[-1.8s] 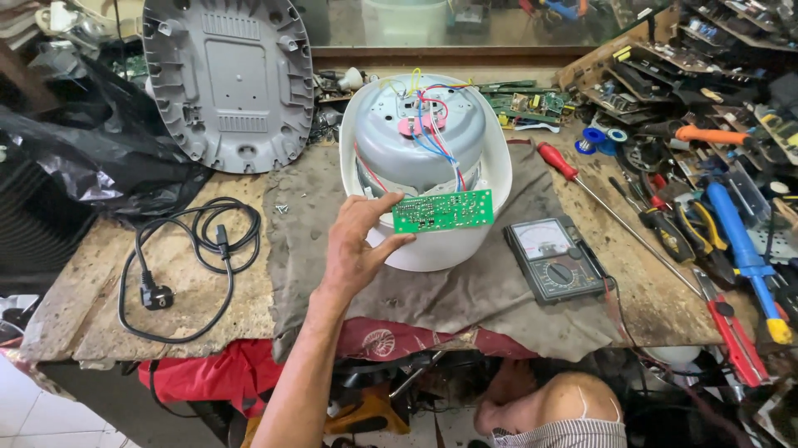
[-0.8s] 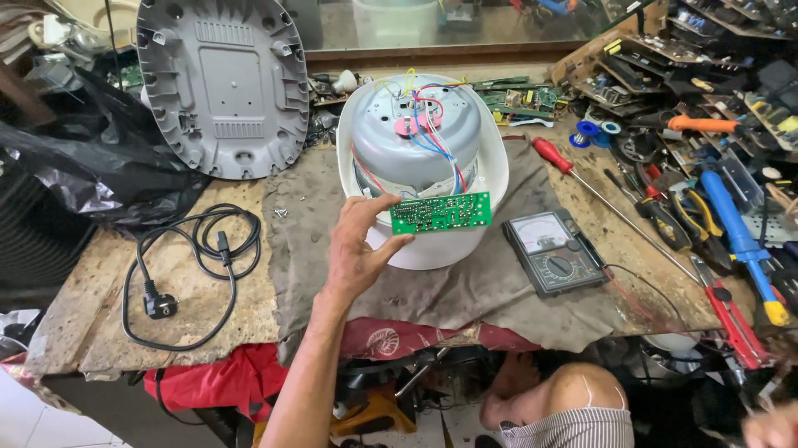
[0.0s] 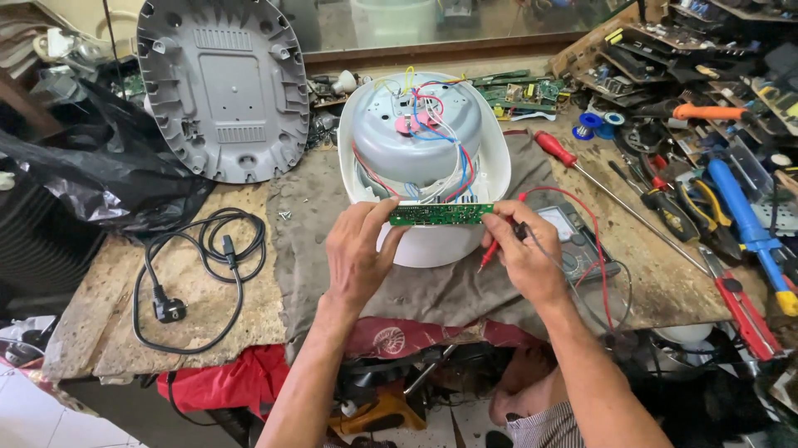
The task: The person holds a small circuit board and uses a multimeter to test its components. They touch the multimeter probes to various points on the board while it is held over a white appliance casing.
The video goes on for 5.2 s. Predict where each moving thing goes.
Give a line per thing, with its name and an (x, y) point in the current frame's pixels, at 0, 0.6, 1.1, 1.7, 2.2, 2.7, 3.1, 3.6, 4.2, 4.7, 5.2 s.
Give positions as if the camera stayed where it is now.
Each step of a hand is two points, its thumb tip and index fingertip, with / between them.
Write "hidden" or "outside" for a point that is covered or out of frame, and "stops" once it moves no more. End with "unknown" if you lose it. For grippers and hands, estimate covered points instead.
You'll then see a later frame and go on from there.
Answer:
red multimeter probe: (501, 234) (495, 232) (499, 212) (501, 210) (500, 211) (500, 211) (499, 211) (527, 199) (527, 204) (527, 204) (502, 209)
black multimeter probe: (517, 230) (534, 223) (524, 231) (524, 227) (522, 228) (523, 229) (522, 224) (517, 229) (516, 236) (516, 236) (527, 227)
left hand: (410, 221)/(397, 197) (412, 224)/(403, 207) (390, 217)/(383, 206) (391, 220)/(377, 199) (390, 220)/(373, 197) (390, 220)/(374, 197) (391, 219)/(378, 196) (423, 211)/(423, 207) (445, 213)/(440, 213) (443, 213)/(441, 210) (443, 204)/(442, 197)
right hand: (490, 212)/(484, 218) (508, 196)/(494, 219) (488, 220)/(485, 205) (487, 219)/(487, 201) (486, 220)/(487, 204) (488, 220)/(488, 205) (484, 219)/(487, 208) (483, 217)/(484, 213) (481, 217)/(482, 221) (481, 218)/(483, 222) (488, 217)/(490, 197)

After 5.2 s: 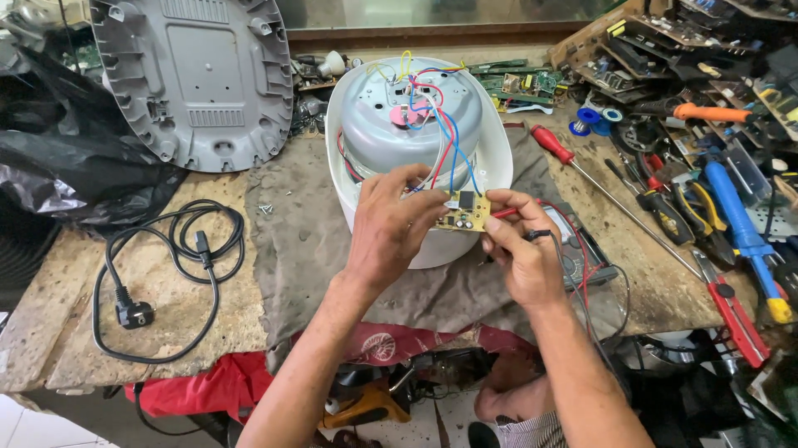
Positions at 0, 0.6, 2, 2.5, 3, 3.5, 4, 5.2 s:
small green and yellow circuit board: (449, 210) (451, 220) (455, 224) (455, 225) (451, 228) (438, 225) (432, 222) (429, 221)
red multimeter probe: (506, 213) (503, 225) (505, 228) (504, 229) (504, 229) (503, 228) (519, 219) (502, 226)
black multimeter probe: (534, 235) (529, 249) (532, 244) (534, 246) (532, 248) (530, 250) (511, 253) (504, 244)
left hand: (444, 208)/(443, 201) (449, 214)/(451, 208) (449, 207)/(451, 209) (451, 208)/(454, 209) (451, 209)/(456, 210) (417, 245)/(414, 199) (425, 241)/(415, 192) (423, 240)/(412, 195)
right hand: (490, 222)/(492, 200) (481, 242)/(489, 205) (493, 228)/(490, 209) (490, 236)/(493, 212) (487, 242)/(488, 213) (487, 241)/(489, 211) (474, 221)/(471, 214) (472, 213)/(464, 205)

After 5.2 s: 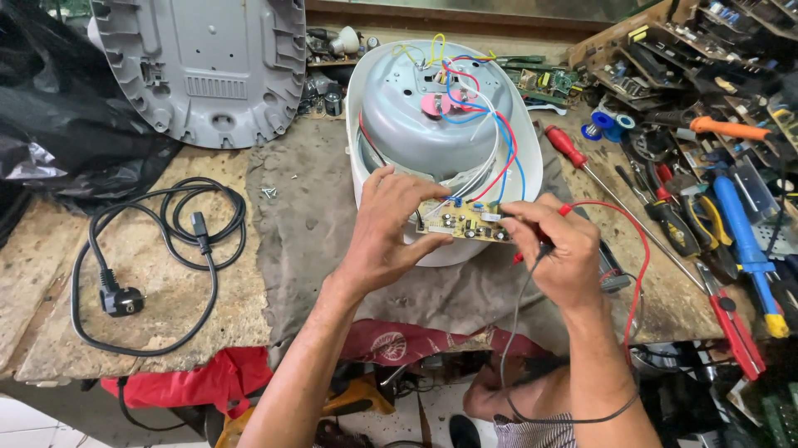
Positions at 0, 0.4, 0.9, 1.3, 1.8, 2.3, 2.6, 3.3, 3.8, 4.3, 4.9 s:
small green and yellow circuit board: (464, 220) (474, 223) (478, 224) (478, 221) (477, 222) (477, 222) (477, 222) (477, 222) (476, 222) (417, 216) (392, 215)
red multimeter probe: (544, 231) (555, 260) (565, 249) (568, 249) (584, 298) (569, 369) (548, 364) (391, 271) (414, 276) (340, 224) (324, 220)
black multimeter probe: (544, 250) (583, 265) (555, 268) (559, 267) (605, 309) (608, 381) (611, 391) (668, 265) (550, 260) (550, 167) (470, 183)
left hand: (456, 241)/(450, 192) (459, 242)/(451, 188) (463, 248)/(454, 186) (432, 303)/(407, 265) outside/(387, 446) (550, 401)/(543, 374) (523, 371)/(521, 360) (402, 250)/(411, 247) (431, 233)/(437, 214) (373, 182)/(380, 174) (355, 184)/(362, 175)
right hand: (511, 215)/(503, 206) (547, 236)/(541, 217) (525, 238)/(529, 224) (529, 239)/(535, 223) (657, 274)/(559, 266) (614, 363)/(532, 364) (598, 386)/(538, 365) (650, 255)/(624, 249) (522, 233)/(518, 226) (516, 155)/(522, 131) (462, 186)/(479, 106)

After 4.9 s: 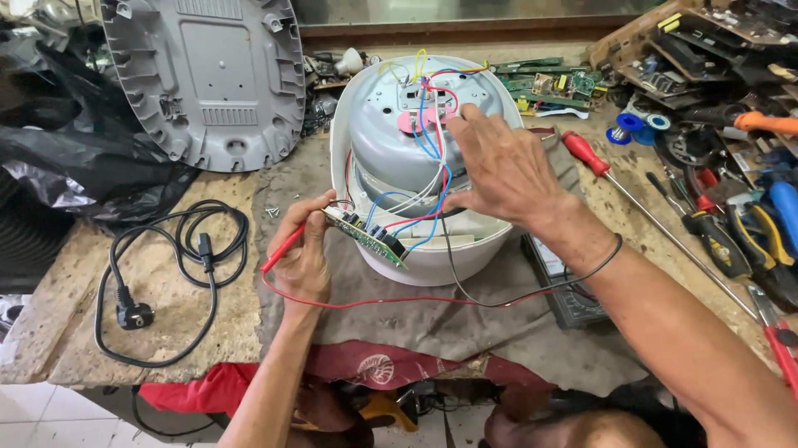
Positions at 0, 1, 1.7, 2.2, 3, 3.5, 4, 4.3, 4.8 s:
small green and yellow circuit board: (365, 238) (370, 237) (369, 238) (370, 237) (392, 252) (402, 250) (413, 245) (426, 235) (439, 223)
red multimeter probe: (286, 245) (288, 247) (288, 250) (290, 250) (299, 266) (303, 267) (310, 253) (326, 243) (305, 309)
black multimeter probe: (449, 202) (447, 195) (443, 197) (446, 197) (453, 193) (492, 159) (600, 256) (497, 289) (508, 252)
left hand: (318, 208)/(327, 199) (322, 209)/(329, 200) (322, 211)/(329, 201) (323, 211)/(329, 202) (339, 226)/(343, 217) (346, 223)/(350, 214) (356, 215)/(359, 207) (372, 205)/(375, 198) (324, 238)/(324, 235)
right hand: (444, 205)/(450, 122) (442, 205)/(449, 112) (453, 194)/(452, 122) (437, 204)/(449, 119) (442, 199)/(455, 125) (471, 173)/(479, 114) (545, 233)/(540, 196) (457, 263)/(468, 214) (477, 245)/(481, 194)

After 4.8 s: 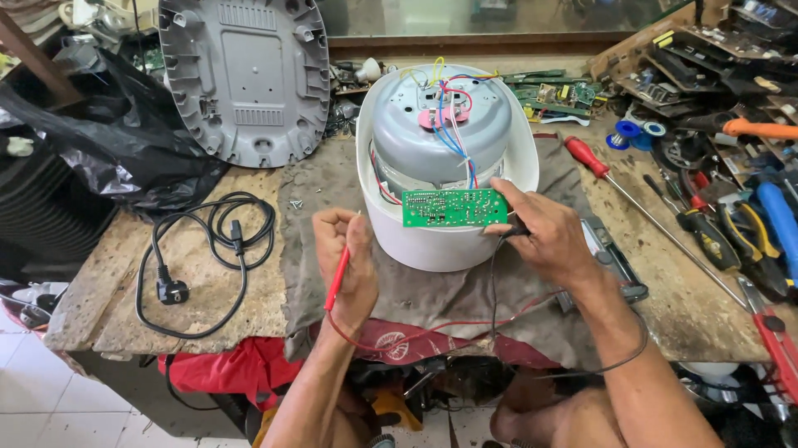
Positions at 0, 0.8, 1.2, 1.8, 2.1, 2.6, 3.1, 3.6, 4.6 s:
red multimeter probe: (338, 276) (366, 247) (376, 240) (388, 237) (392, 236) (394, 237) (399, 237) stops
black multimeter probe: (515, 230) (517, 229) (520, 235) (481, 280) (487, 281) (493, 274) stops
left hand: (356, 214)/(355, 213) (403, 219)/(402, 207) (416, 226)/(414, 214) (429, 228)/(429, 215) (430, 226)/(433, 212) (434, 229)/(433, 218) (434, 230)/(436, 220) (437, 231)/(439, 223) (441, 232)/(442, 224)
right hand: (488, 225)/(492, 180) (490, 227)/(493, 181) (489, 229)/(500, 176) (455, 283)/(456, 251) (462, 277)/(461, 253) (471, 267)/(470, 256) (466, 264)/(467, 249) stops

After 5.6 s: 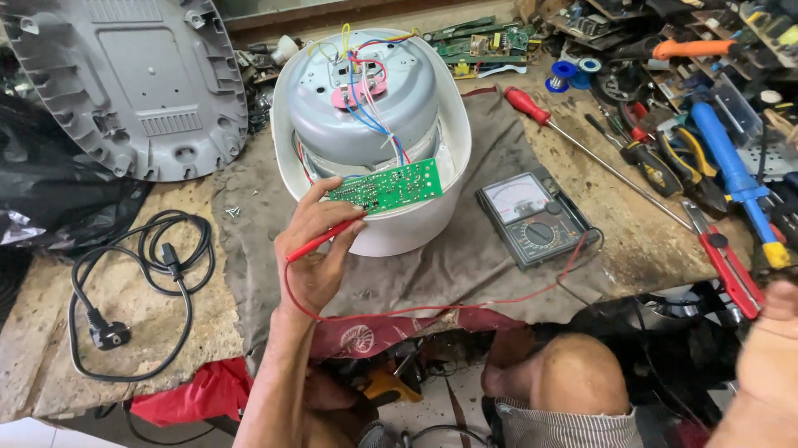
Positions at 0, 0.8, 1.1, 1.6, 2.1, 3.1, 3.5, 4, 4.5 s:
black multimeter probe: hidden (433, 269) (401, 309) (483, 364) (436, 241) (465, 218) (444, 235) stops

